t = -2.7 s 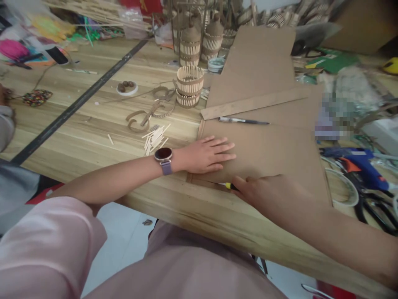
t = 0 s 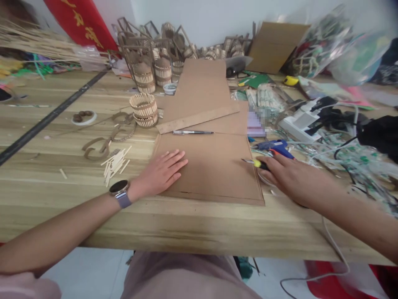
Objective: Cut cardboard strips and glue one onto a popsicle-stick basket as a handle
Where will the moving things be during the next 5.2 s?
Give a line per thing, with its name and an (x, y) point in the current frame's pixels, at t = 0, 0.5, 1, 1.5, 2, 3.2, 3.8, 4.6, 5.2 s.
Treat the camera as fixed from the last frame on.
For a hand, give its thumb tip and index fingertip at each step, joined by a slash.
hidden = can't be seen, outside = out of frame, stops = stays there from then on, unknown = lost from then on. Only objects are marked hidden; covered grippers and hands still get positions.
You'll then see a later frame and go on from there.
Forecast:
yellow and black utility knife: (262, 166) (236, 151) (236, 151) (236, 151) (236, 151) (233, 157) (272, 161) (315, 217) (309, 211)
large cardboard sheet: (205, 127) (205, 127) (201, 126) (202, 126) (202, 126) (198, 133) stops
left hand: (180, 173)/(186, 161) (164, 183)/(166, 166) (148, 175)/(154, 164) (148, 186)/(153, 164) (147, 182)/(149, 172) (133, 199)/(146, 195) (141, 196)/(146, 197) (192, 189)/(177, 189) (228, 217)/(245, 193)
right hand: (261, 170)/(259, 162) (265, 187)/(264, 181) (262, 200)/(268, 194) (255, 195)/(257, 195) (260, 193)/(263, 199) (245, 181)/(243, 169) (273, 181)/(271, 174) (295, 210)/(314, 236) (295, 222)/(287, 216)

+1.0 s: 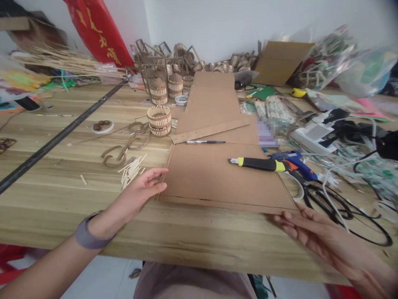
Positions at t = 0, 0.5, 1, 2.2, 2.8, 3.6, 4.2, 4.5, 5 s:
yellow and black utility knife: (260, 164) (260, 164) (260, 164) (256, 169) (298, 175) (347, 236) (340, 229) (335, 226) (331, 232)
left hand: (164, 183)/(170, 173) (164, 194)/(168, 173) (164, 190)/(166, 181) (148, 207)/(162, 204) (157, 204)/(161, 206) (210, 199)/(193, 199) (246, 232)/(262, 206) (245, 234)/(260, 212) (246, 231)/(261, 212)
right hand: (284, 214)/(288, 208) (275, 209)/(276, 209) (280, 207)/(282, 213) (263, 193)/(259, 180) (294, 194)/(290, 187) (319, 226)/(342, 258) (320, 241)/(309, 233) (318, 238)/(302, 221) (320, 248)/(304, 223)

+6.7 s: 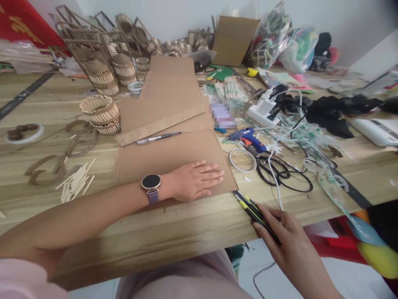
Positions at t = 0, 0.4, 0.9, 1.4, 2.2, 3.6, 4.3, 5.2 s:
yellow and black utility knife: (258, 218) (257, 217) (250, 217) (249, 221) (242, 220) (223, 221) (214, 220) (199, 223)
left hand: (211, 194)/(222, 181) (212, 192)/(222, 180) (211, 190)/(222, 179) (210, 192)/(223, 183) (210, 190)/(223, 181) (193, 180)/(204, 172) stops
right hand: (258, 223)/(255, 204) (256, 224)/(255, 204) (251, 226)/(249, 206) (248, 230)/(247, 207) (243, 232)/(239, 208) (223, 229)/(222, 206) (217, 232)/(215, 208) (204, 235)/(199, 208)

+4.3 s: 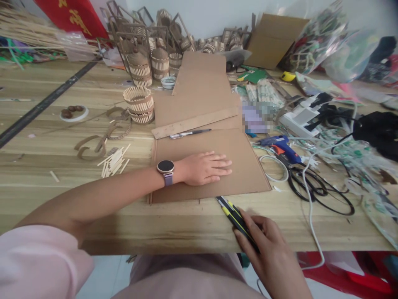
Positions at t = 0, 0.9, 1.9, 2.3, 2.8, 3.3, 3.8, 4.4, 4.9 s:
yellow and black utility knife: (238, 223) (223, 223) (215, 222) (213, 221) (216, 214) (211, 223) (207, 224) (205, 213) (201, 218)
left hand: (219, 178)/(230, 173) (218, 177)/(231, 173) (219, 177)/(232, 172) (220, 177)/(232, 172) (220, 178)/(232, 171) (220, 176)/(232, 171) (220, 176)/(232, 171) (220, 176)/(233, 171) (195, 174)/(208, 168)
right hand: (240, 235)/(240, 212) (226, 235)/(225, 209) (218, 234)/(215, 209) (218, 232)/(212, 206) (222, 224)/(214, 204) (213, 236)/(210, 209) (209, 234)/(205, 211) (214, 220)/(207, 204) (204, 228)/(202, 206)

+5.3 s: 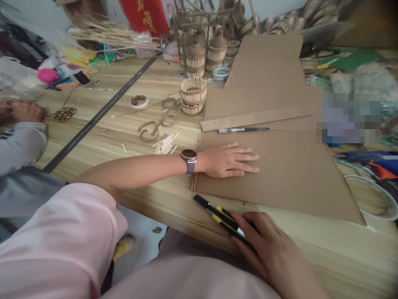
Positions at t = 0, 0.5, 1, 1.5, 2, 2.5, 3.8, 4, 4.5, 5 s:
yellow and black utility knife: (227, 222) (257, 233) (269, 241) (242, 227) (230, 221) (225, 216) (224, 224) (227, 224) (220, 217) (219, 212)
left hand: (241, 173)/(257, 171) (241, 160)/(251, 160) (230, 134)/(235, 144) (231, 135)/(234, 146) (232, 136)/(234, 147) (233, 138)/(234, 149) (234, 163)/(242, 155) (229, 162)/(241, 155) (232, 151)/(244, 146) (232, 150)/(245, 145)
right hand: (237, 233)/(231, 213) (267, 252)/(258, 224) (274, 264)/(272, 229) (244, 240)/(245, 215) (232, 230)/(231, 210) (231, 227)/(229, 207) (225, 233)/(226, 216) (228, 233)/(230, 214) (221, 221)/(223, 216) (223, 217)/(222, 214)

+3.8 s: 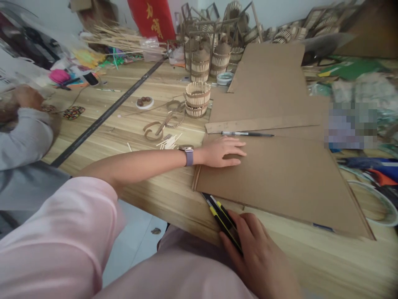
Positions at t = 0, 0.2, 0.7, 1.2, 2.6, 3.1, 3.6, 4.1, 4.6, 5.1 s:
yellow and black utility knife: (225, 223) (228, 222) (222, 214) (222, 210) (214, 216) stops
large cardboard sheet: (269, 132) (269, 132) (272, 130) (272, 129) (264, 127) (270, 114) (260, 118) stops
wide cardboard strip: (262, 124) (262, 124) (262, 124) (262, 124) (262, 124) (262, 124) (262, 124) (262, 124) (262, 124) (249, 112)
narrow cardboard strip with dark tape patch: hidden hidden hidden hidden (275, 194) (278, 185) (281, 211) (299, 217) stops
left hand: (235, 164)/(244, 157) (231, 163)/(243, 157) (234, 153)/(246, 148) (234, 152)/(247, 148) (234, 234)/(237, 221) (246, 241)/(250, 202) (230, 240)/(237, 212) (230, 214)/(235, 191) (224, 184)/(230, 169) (223, 181)/(231, 168)
right hand: (226, 232)/(227, 215) (229, 232)/(230, 214) (222, 219)/(224, 215) (224, 217)/(223, 213) (314, 214)/(305, 187) (338, 187)/(325, 159) (310, 190)/(296, 174) (299, 192)/(295, 168) (329, 197)/(327, 168) (270, 117)/(265, 111)

